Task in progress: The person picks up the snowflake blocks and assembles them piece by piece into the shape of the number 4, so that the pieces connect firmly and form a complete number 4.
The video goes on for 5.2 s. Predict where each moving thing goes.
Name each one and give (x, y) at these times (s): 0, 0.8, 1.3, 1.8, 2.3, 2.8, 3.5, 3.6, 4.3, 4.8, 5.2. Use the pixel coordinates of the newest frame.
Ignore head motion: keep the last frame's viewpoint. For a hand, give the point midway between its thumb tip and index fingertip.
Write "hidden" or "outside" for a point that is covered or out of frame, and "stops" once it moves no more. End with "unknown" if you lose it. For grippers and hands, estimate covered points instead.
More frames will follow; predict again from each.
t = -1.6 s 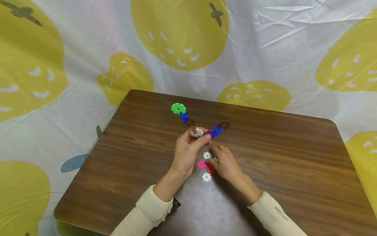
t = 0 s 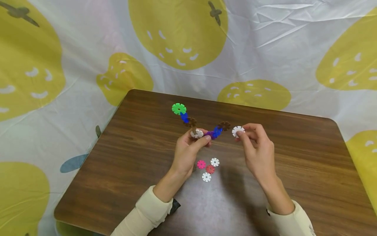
white snowflake block: (238, 132) (248, 124) (241, 125) (237, 125) (233, 125) (232, 121) (231, 120) (231, 120) (229, 124) (226, 126) (224, 124)
left hand: (210, 135) (212, 137) (213, 139) (215, 139) (213, 139) (217, 138) (220, 134) (220, 135) (220, 136) (216, 134) (215, 134)
right hand: (239, 130) (248, 121) (241, 121) (237, 121) (234, 121) (232, 117) (228, 116) (228, 116) (226, 121) stops

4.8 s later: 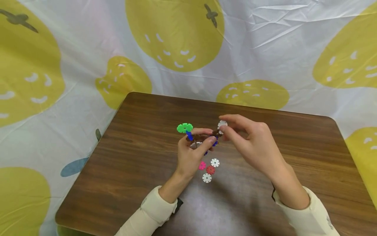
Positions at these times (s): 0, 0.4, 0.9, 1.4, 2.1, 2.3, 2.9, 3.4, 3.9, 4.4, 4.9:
white snowflake block: (223, 127) (221, 126) (214, 122) (214, 123) (217, 124) (216, 124) (218, 125) (221, 126) (225, 129) (228, 132) (228, 132)
white snowflake block: (215, 163) (215, 163) (215, 163) (215, 163) (214, 162) (215, 163) (224, 153) (236, 132) (243, 123) (240, 122) (234, 123)
right hand: (221, 124) (221, 122) (244, 121) (233, 140) (216, 158) (217, 161) (225, 150) (237, 130) (244, 122) (242, 121) (236, 123)

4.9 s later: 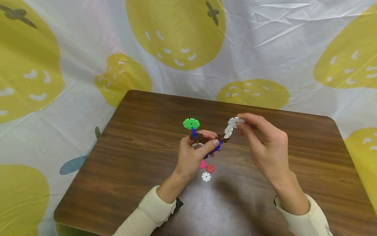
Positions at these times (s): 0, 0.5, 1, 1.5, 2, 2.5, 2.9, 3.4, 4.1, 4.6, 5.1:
multicolored snowflake block assembly: (203, 142) (203, 141) (203, 141) (201, 140) (197, 138) stops
white snowflake block: (229, 131) (229, 131) (227, 131) (225, 129) (219, 127) (216, 126) (217, 126) (219, 127) stops
white snowflake block: (236, 122) (234, 123) (233, 122) (228, 121) (224, 119) (221, 118) (222, 118) (223, 120) stops
red snowflake block: (210, 169) (210, 169) (210, 169) (210, 169) (210, 169) (210, 169) (210, 169) (210, 169) (211, 170) (216, 168) (230, 148)
left hand: (218, 140) (218, 139) (218, 138) (216, 136) (211, 134) stops
right hand: (237, 122) (236, 123) (234, 123) (231, 121) (242, 119) (233, 138) (224, 149) (213, 162) (211, 166) (216, 165) (229, 146)

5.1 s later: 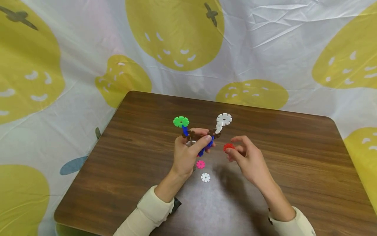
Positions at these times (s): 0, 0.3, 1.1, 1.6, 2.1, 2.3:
multicolored snowflake block assembly: (197, 138) (198, 138) (201, 139) stops
white snowflake block: (219, 127) (220, 128) (225, 129) stops
red snowflake block: (229, 147) (234, 142) (234, 138) (230, 138) stops
left hand: (211, 135) (211, 135) (216, 136) stops
right hand: (228, 146) (232, 141) (236, 134) (232, 135) stops

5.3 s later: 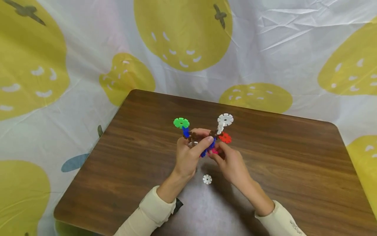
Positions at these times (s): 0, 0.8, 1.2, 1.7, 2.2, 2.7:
pink snowflake block: (214, 152) (230, 145) (238, 142) stops
right hand: (212, 151) (231, 142) (239, 141) stops

